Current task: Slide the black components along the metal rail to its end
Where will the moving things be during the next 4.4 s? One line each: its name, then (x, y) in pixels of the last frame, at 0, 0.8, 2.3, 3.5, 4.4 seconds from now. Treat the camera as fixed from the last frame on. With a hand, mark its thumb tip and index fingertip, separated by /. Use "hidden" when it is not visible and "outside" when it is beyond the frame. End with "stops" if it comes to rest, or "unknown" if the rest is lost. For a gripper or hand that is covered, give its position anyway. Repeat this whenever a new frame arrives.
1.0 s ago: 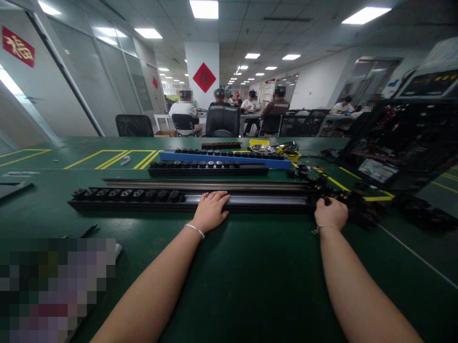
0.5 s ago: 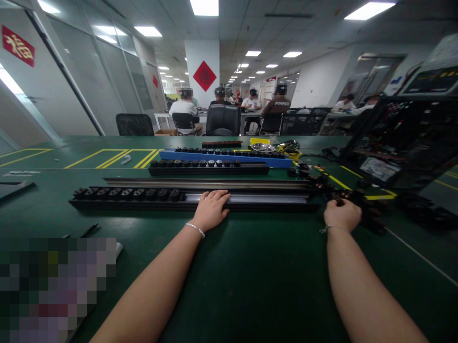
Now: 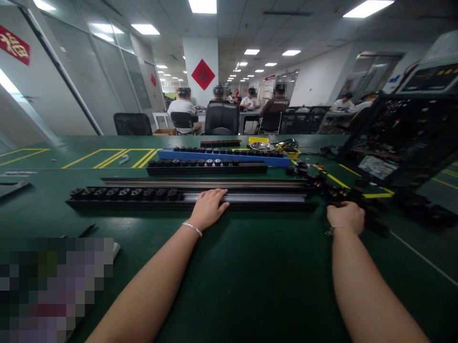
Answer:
small black socket module: (173, 194) hidden (188, 192) (199, 192) (205, 193)
left hand: (227, 203)/(227, 191) (174, 195)/(176, 189) (188, 197)/(188, 186) (200, 197)/(199, 189) (206, 197)/(205, 188)
right hand: (332, 206)/(341, 204) (282, 195)/(278, 187) (276, 197)/(271, 192) stops

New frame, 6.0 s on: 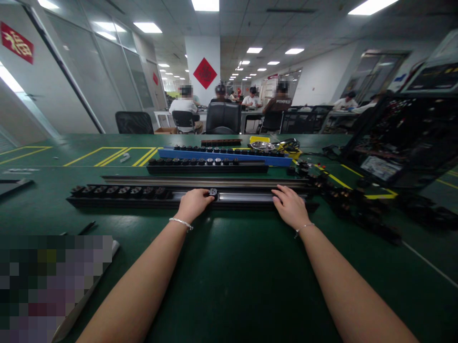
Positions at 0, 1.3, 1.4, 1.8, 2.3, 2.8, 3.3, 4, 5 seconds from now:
small black socket module: (213, 193) (223, 194) (223, 194) (228, 195) (232, 194) (233, 194) (239, 194) (241, 195) (254, 194)
left hand: (213, 197)/(210, 194) (217, 198)/(216, 193) (218, 199)/(217, 193) (223, 203)/(224, 194) (224, 208)/(226, 194) (223, 209)/(226, 193) (223, 210)/(222, 190) stops
right hand: (275, 197)/(271, 192) (275, 197)/(271, 192) (275, 197)/(271, 192) (272, 197)/(269, 191) (234, 200)/(237, 191) (231, 196)/(233, 194) (237, 196)/(239, 194) (238, 196)/(240, 194) (253, 196)/(256, 192)

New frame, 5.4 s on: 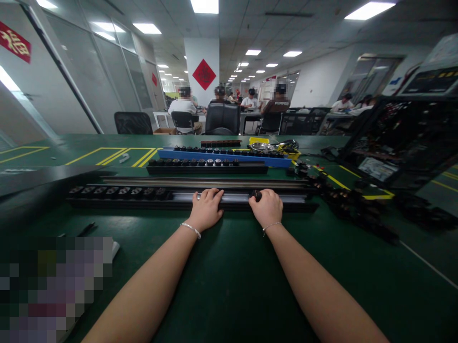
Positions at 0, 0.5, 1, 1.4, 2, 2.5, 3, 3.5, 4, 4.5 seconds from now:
small black socket module: (258, 195) (262, 196) (266, 196) (271, 196) (277, 196) (285, 196) (292, 196) (297, 196) (305, 196) (312, 198)
right hand: (255, 196)/(257, 195) (258, 196)/(260, 196) (264, 196)/(265, 194) (268, 196)/(269, 195) (273, 197)/(274, 195) (281, 197)/(282, 196) (287, 197)/(288, 197) (293, 198)/(295, 195) (299, 198)/(302, 195) (305, 198)/(307, 195)

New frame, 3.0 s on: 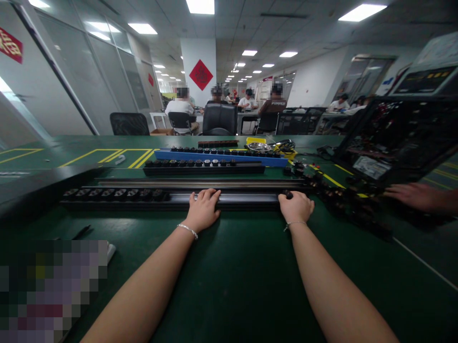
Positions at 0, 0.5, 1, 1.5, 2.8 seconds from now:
small black socket module: (288, 195) (294, 196) (301, 196) (308, 197) (320, 198)
right hand: (284, 196)/(285, 196) (289, 197)/(292, 194) (296, 197)/(298, 194) (301, 197)/(304, 194) (314, 198)/(317, 194)

